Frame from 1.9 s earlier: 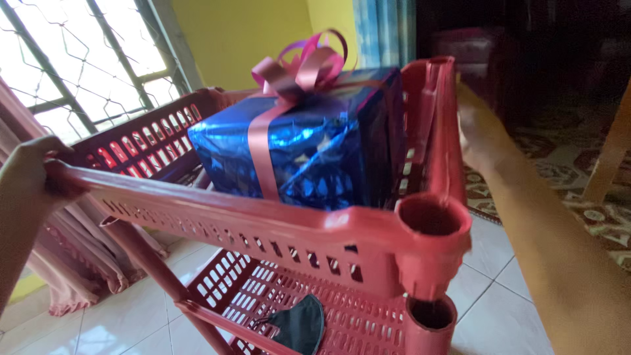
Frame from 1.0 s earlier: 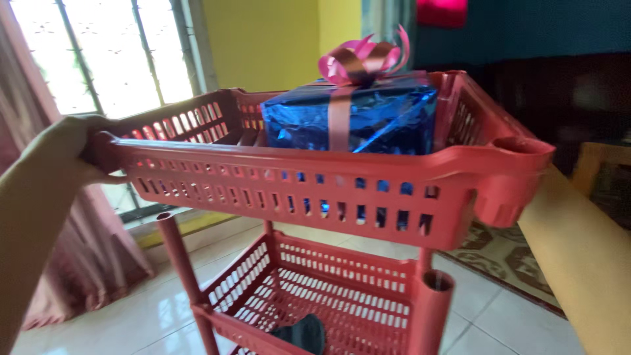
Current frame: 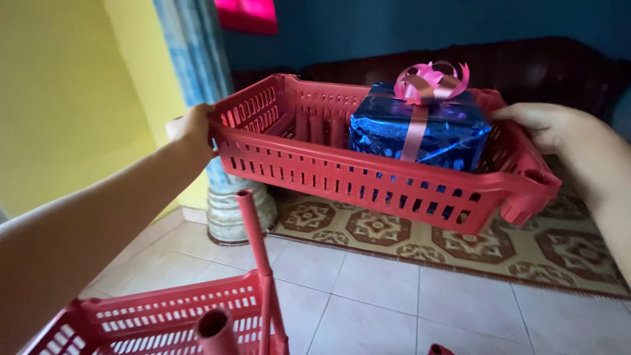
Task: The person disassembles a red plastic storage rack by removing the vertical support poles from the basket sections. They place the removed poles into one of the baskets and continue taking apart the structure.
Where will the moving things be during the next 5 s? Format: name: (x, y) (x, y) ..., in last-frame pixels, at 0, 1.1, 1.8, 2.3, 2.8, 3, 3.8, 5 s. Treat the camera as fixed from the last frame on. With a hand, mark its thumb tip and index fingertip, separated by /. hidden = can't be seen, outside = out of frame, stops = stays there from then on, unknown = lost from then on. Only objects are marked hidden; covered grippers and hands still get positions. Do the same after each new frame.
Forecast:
red plastic basket with blue gift box: (370, 153) (415, 214) (386, 255) (378, 263) (381, 253) (382, 253) (391, 278) (391, 278)
left hand: (209, 108)/(208, 116) (349, 220)/(346, 225) (360, 286)/(358, 288) (356, 293)/(352, 294) (358, 284)/(357, 287) (359, 282)/(358, 287) (361, 247)/(365, 252) (250, 147)/(262, 153)
right hand: (487, 117)/(476, 129) (498, 217)/(492, 213) (454, 250)/(453, 239) (445, 280)/(443, 280) (446, 272)/(445, 267) (445, 270)/(444, 268) (443, 260)/(443, 263) (312, 158)/(303, 161)

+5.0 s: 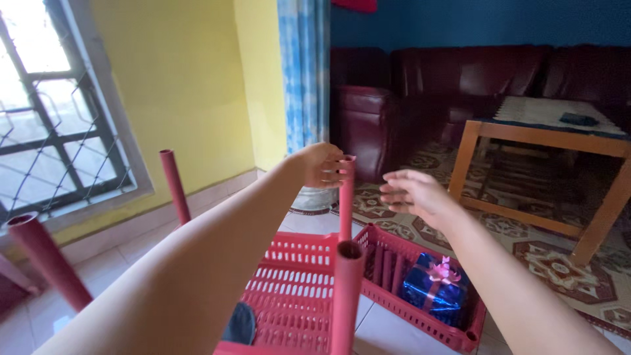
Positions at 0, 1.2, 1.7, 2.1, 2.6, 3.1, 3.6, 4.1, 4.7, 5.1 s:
red plastic pole: (346, 301) (386, 334) (378, 268) (355, 271) (322, 325) (326, 342) stops
red plastic pole: (346, 197) (346, 197) (346, 197) (346, 197) (362, 216) (362, 212) (348, 238) (319, 306) (313, 335) (323, 326)
red plastic pole: (49, 261) (49, 261) (49, 261) (49, 261) (49, 261) (49, 261) (49, 261) (49, 261) (49, 261) (64, 278)
left hand: (340, 154)/(348, 160) outside (323, 303)/(350, 311) (336, 325)/(329, 317) (321, 344)/(299, 335) (316, 336)/(310, 333) (328, 320)/(303, 288) (322, 341)/(307, 342) (306, 328)/(306, 327) (100, 290)/(27, 311)
right hand: (395, 180)/(385, 179) (370, 247)/(379, 289) (374, 181)/(382, 215) (377, 202)/(376, 205) (364, 197)/(380, 184) (359, 184)/(366, 191) (343, 199)/(352, 209) (329, 260)/(357, 254) (318, 286)/(335, 271) (322, 290)/(335, 274)

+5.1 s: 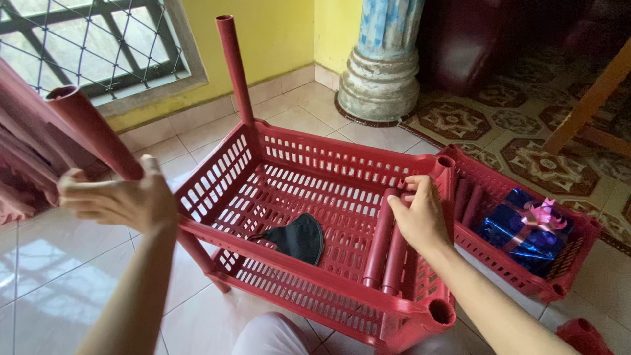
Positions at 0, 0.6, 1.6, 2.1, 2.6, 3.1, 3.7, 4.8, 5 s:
red plastic pole: (107, 143) (222, 107) (371, 236) stops
red plastic pole: (236, 71) (236, 71) (236, 71) (236, 71) (220, 67) (219, 68) (239, 65) (362, 173) (349, 213)
left hand: (149, 163)/(79, 173) (238, 129)/(215, 129) (342, 219)/(336, 212) (229, 165)/(217, 137) (228, 170)/(222, 152) (222, 173)/(223, 160) (226, 173)/(221, 159) (368, 201)/(356, 203) (356, 234)/(337, 233)
right hand: (390, 197)/(408, 182) (387, 201)/(398, 187) (385, 199)/(396, 186) (297, 136)/(303, 126) (213, 56)/(237, 31) (206, 46)/(213, 33) (233, 44)/(237, 34) (390, 123)/(390, 128) (415, 152)/(415, 152)

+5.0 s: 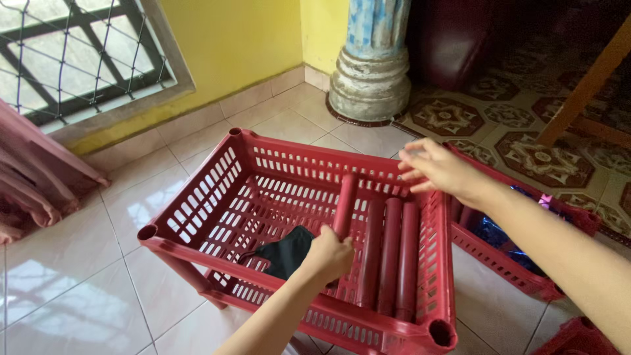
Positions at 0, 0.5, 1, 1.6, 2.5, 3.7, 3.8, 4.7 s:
red plastic basket rack: (301, 232) (301, 232) (301, 232) (299, 220) (275, 179) (264, 184) (264, 184) (238, 212)
red plastic pole: (343, 217) (350, 238) (318, 167) stops
left hand: (351, 240)/(332, 239) (344, 273)/(340, 264) (356, 236)/(354, 235) (385, 275)/(371, 280) (364, 181)/(353, 192) (240, 261)/(224, 234) (216, 270)/(199, 243) (109, 289)/(87, 275)
right hand: (404, 153)/(405, 152) (410, 179)/(409, 171) (428, 209)/(433, 198) (418, 292)/(417, 284) (389, 170)/(388, 185) (440, 170)/(439, 172) (447, 168)/(445, 169) (154, 236)/(162, 221)

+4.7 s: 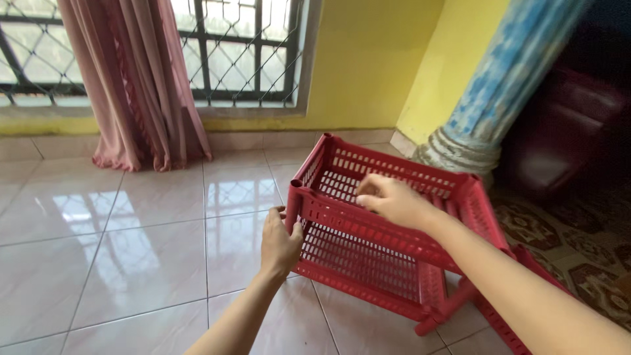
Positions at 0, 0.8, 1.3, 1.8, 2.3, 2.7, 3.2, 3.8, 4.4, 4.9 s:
red plastic basket rack: (389, 212) (364, 213) (364, 211) (361, 211) (363, 211) (362, 212) (362, 214) (349, 212) (392, 233) (387, 236)
left hand: (297, 221)/(283, 207) (282, 202)/(287, 205) (286, 199)/(288, 208) (292, 200)/(289, 210) (295, 200)/(290, 216) (293, 200)/(288, 217) (294, 207)/(287, 223) (292, 216)/(304, 238) (296, 178)/(308, 177) (297, 188)/(308, 208)
right hand: (362, 199)/(361, 193) (286, 204)/(283, 187) (289, 203)/(291, 191) (292, 208)/(290, 201) (296, 204)/(289, 201) (300, 197)/(290, 202) (298, 208)/(290, 198) (310, 242)/(318, 248) (298, 173)/(312, 165) (304, 193)/(314, 186)

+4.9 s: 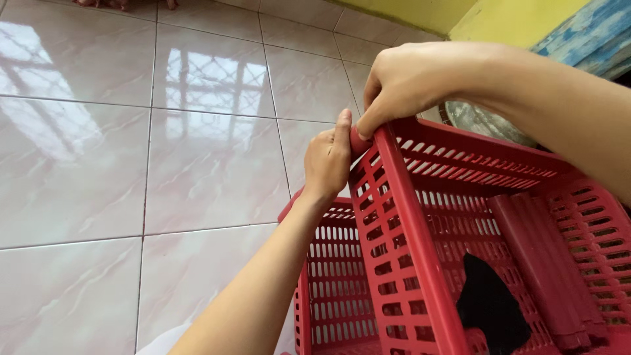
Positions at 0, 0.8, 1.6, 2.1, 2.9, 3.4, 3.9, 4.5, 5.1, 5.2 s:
red plastic basket rack: (483, 251) (484, 261) (504, 270) (541, 307) (520, 288) (526, 201) (509, 151) (554, 173) stops
left hand: (345, 113)/(349, 151) (345, 97)/(371, 145) (335, 104)/(359, 141) (403, 266)/(362, 248) (370, 337)/(355, 306) (341, 85)/(330, 97) (570, 247)/outside (565, 297)/(590, 300) (574, 293)/(604, 304) (580, 301)/(624, 313)
right hand: (367, 135)/(383, 122) (376, 138)/(384, 136) (384, 103)/(407, 66) outside outside outside/(621, 321) (567, 301)/(552, 286) (563, 314)/(566, 291) (552, 314)/(549, 293) (534, 317)/(538, 293)

